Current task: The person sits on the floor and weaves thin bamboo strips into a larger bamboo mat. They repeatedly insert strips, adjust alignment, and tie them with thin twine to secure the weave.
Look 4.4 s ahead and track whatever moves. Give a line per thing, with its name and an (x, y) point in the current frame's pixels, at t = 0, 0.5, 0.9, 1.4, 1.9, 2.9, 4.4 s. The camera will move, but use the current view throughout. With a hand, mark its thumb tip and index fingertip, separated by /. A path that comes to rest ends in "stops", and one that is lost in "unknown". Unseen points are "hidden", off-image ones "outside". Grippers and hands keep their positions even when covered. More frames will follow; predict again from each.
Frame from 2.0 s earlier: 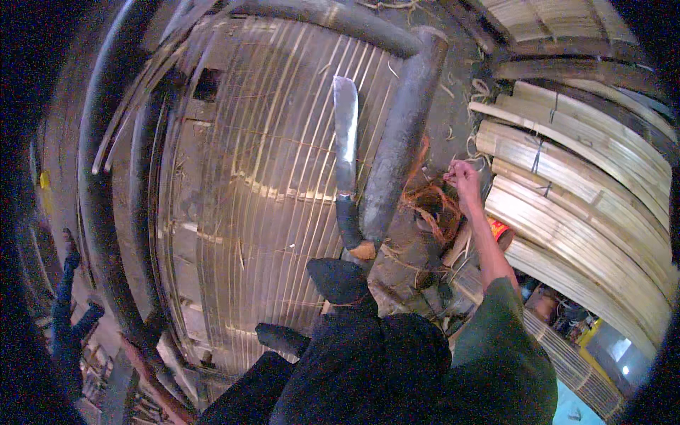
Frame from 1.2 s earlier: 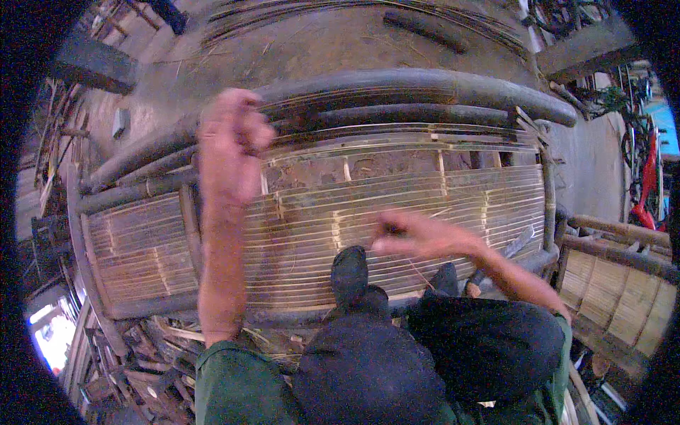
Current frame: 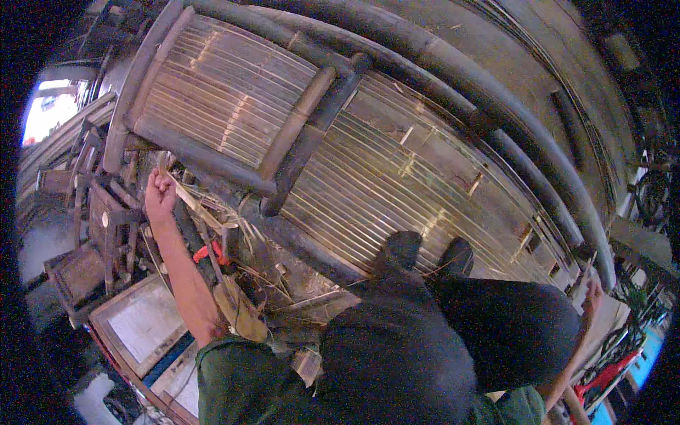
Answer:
thin orange twine: (372, 225) (441, 166) (467, 184) (431, 202) (447, 213) (427, 226) (427, 208)
left hand: (156, 166)/(159, 163) (422, 184)/(425, 173) (211, 188)/(208, 194) (363, 204)/(360, 195) (368, 200)/(358, 201) (312, 171)/(308, 182) (344, 166)/(347, 157)
right hand: (592, 282)/(587, 280) (454, 140)/(455, 150) (628, 199)/(624, 191) (498, 206)/(496, 181) (515, 226)/(510, 238) (517, 279)/(516, 284) (501, 260)/(505, 229)

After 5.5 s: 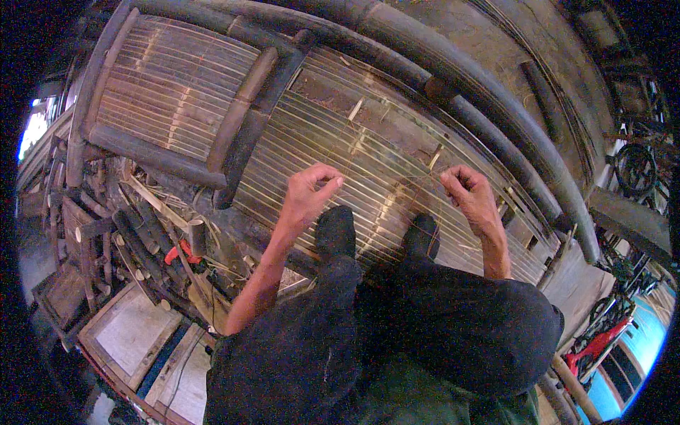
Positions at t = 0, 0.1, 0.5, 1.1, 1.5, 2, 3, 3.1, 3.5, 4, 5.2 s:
thin orange twine: (393, 178) (395, 177) (398, 173) (375, 193) (370, 182) (375, 179) (332, 190) (331, 166) (334, 227) (208, 233) (357, 182)
left hand: (340, 180)/(338, 178) (342, 183)/(341, 180) (342, 187)/(341, 184) (349, 188)/(345, 177) (353, 182)/(348, 169) (369, 196)/(365, 183) (294, 108)/(315, 110) (210, 94)/(221, 89) (115, 209)/(117, 201) (61, 333)/(58, 331) (324, 163)/(331, 162)
right hand: (442, 177)/(443, 184) (446, 170)/(447, 177) (454, 159)/(450, 164) (401, 201)/(405, 201) (386, 189)/(389, 190) (384, 174)/(387, 177) (342, 225)/(333, 231) (411, 212)/(407, 225) (549, 211)/(543, 222) (384, 129)/(381, 120) (384, 197)/(382, 195)

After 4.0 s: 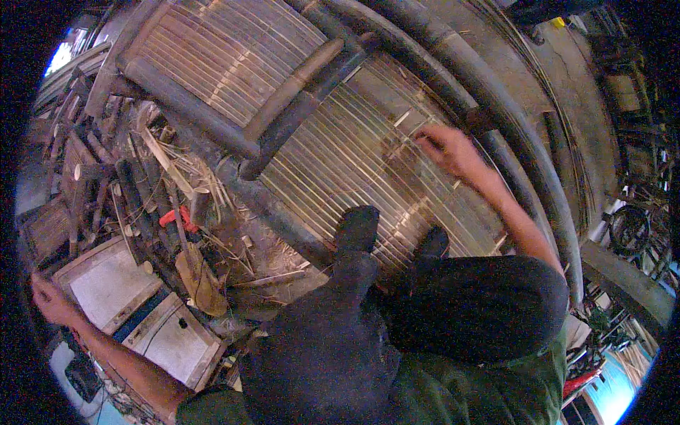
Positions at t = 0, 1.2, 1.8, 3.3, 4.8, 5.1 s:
thin orange twine: (239, 202) (386, 186) (398, 202) (409, 220) (419, 211) (438, 208)
right hand: (422, 143)/(420, 134) (406, 205)/(403, 203) (417, 207)/(411, 209) (417, 228)/(408, 222) (462, 206)/(463, 212) (462, 206)/(462, 212)

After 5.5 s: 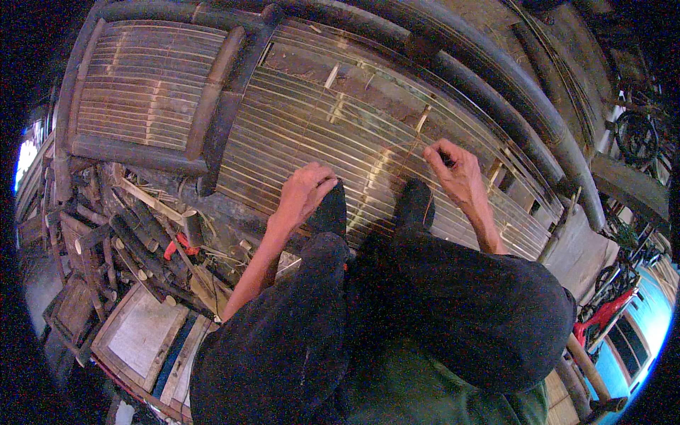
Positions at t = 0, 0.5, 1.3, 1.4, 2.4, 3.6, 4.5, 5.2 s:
thin orange twine: (406, 159) (398, 155) (398, 159) (400, 159) (266, 141) (289, 84) (321, 184) hidden
left hand: (335, 184)/(330, 177) (338, 169)/(353, 162) (385, 176)/(395, 153) (386, 175)/(396, 154) (171, 228)/(169, 213) (109, 116)/(117, 108) (193, 278)/(200, 286) (329, 62)/(327, 53)
right hand: (430, 151)/(435, 157) (424, 156)/(429, 157) (406, 169)/(410, 167) (405, 171)/(408, 169) (370, 93)/(366, 80) (646, 175)/(617, 147) (435, 107)/(440, 103) (436, 105)/(442, 121)

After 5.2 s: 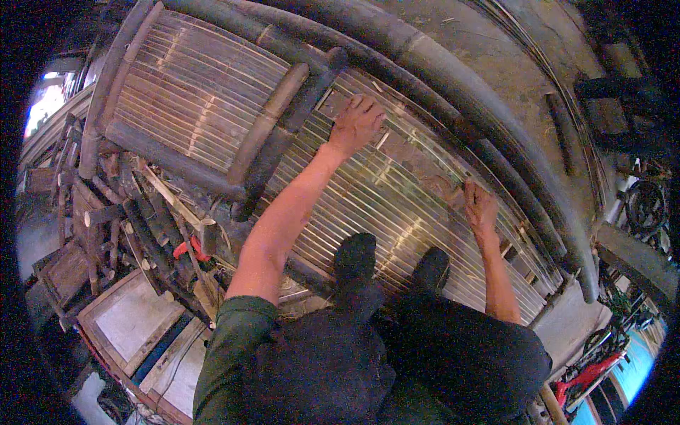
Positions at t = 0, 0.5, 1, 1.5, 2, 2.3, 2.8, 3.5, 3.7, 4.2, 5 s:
long thin bamboo strip: (427, 147) (422, 170) (414, 180) (423, 181) (423, 184) (427, 182) (428, 185) (422, 181) (431, 183) stops
thin orange twine: hidden hidden hidden hidden hidden hidden (380, 168) (433, 160) (401, 153) (364, 141) (379, 142)
left hand: (380, 122)/(380, 112) (367, 137)/(369, 133) (339, 124)/(339, 117) (348, 129)/(350, 121) (361, 140)/(360, 131) (364, 140)/(365, 131) (363, 142)/(366, 134) (368, 140)/(359, 135) (376, 136)/(367, 133) (373, 134)/(368, 133) (375, 120)/(385, 126)
right hand: (468, 182)/(469, 196) (457, 203)/(460, 205) (454, 199)/(455, 205) (453, 207)/(458, 199) (449, 208)/(453, 219) (451, 210)/(454, 217) (389, 186)/(388, 169) (489, 174)/(493, 162) (416, 158)/(424, 158) (371, 129)/(366, 145) (379, 144)/(381, 134)

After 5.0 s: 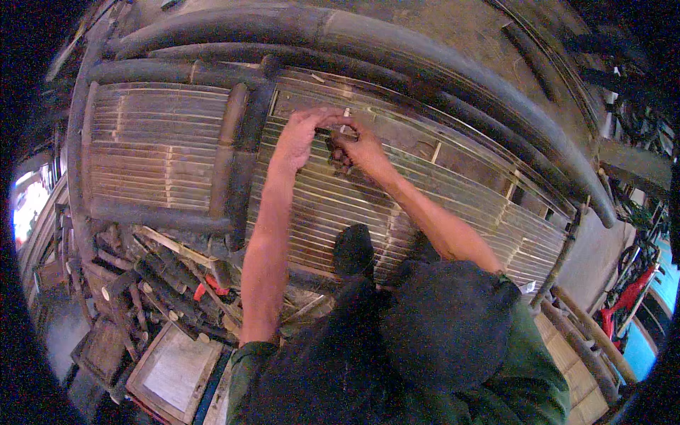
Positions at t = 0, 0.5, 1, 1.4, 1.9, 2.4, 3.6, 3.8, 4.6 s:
thin orange twine: hidden hidden hidden hidden hidden (455, 191) (462, 173) (432, 164) (432, 157)
thin orange twine: (338, 130) (358, 182) (238, 201) (255, 188) (255, 223) (287, 171) hidden hidden (313, 179)
left hand: (325, 110)/(338, 112) (395, 240)/(397, 229) (118, 310)/(150, 314) (99, 308)/(135, 332) (116, 335)/(144, 354) (229, 209)/(226, 199) (427, 153)/(415, 150) (425, 152)/(416, 147) (432, 141)/(436, 151)
right hand: (338, 132)/(339, 121) (389, 84)/(344, 107) (360, 108)/(346, 126) (330, 140)/(336, 127) (320, 166)/(326, 160) (454, 171)/(458, 169) (479, 171)/(486, 169) (434, 159)/(440, 164) (434, 165)/(434, 158)

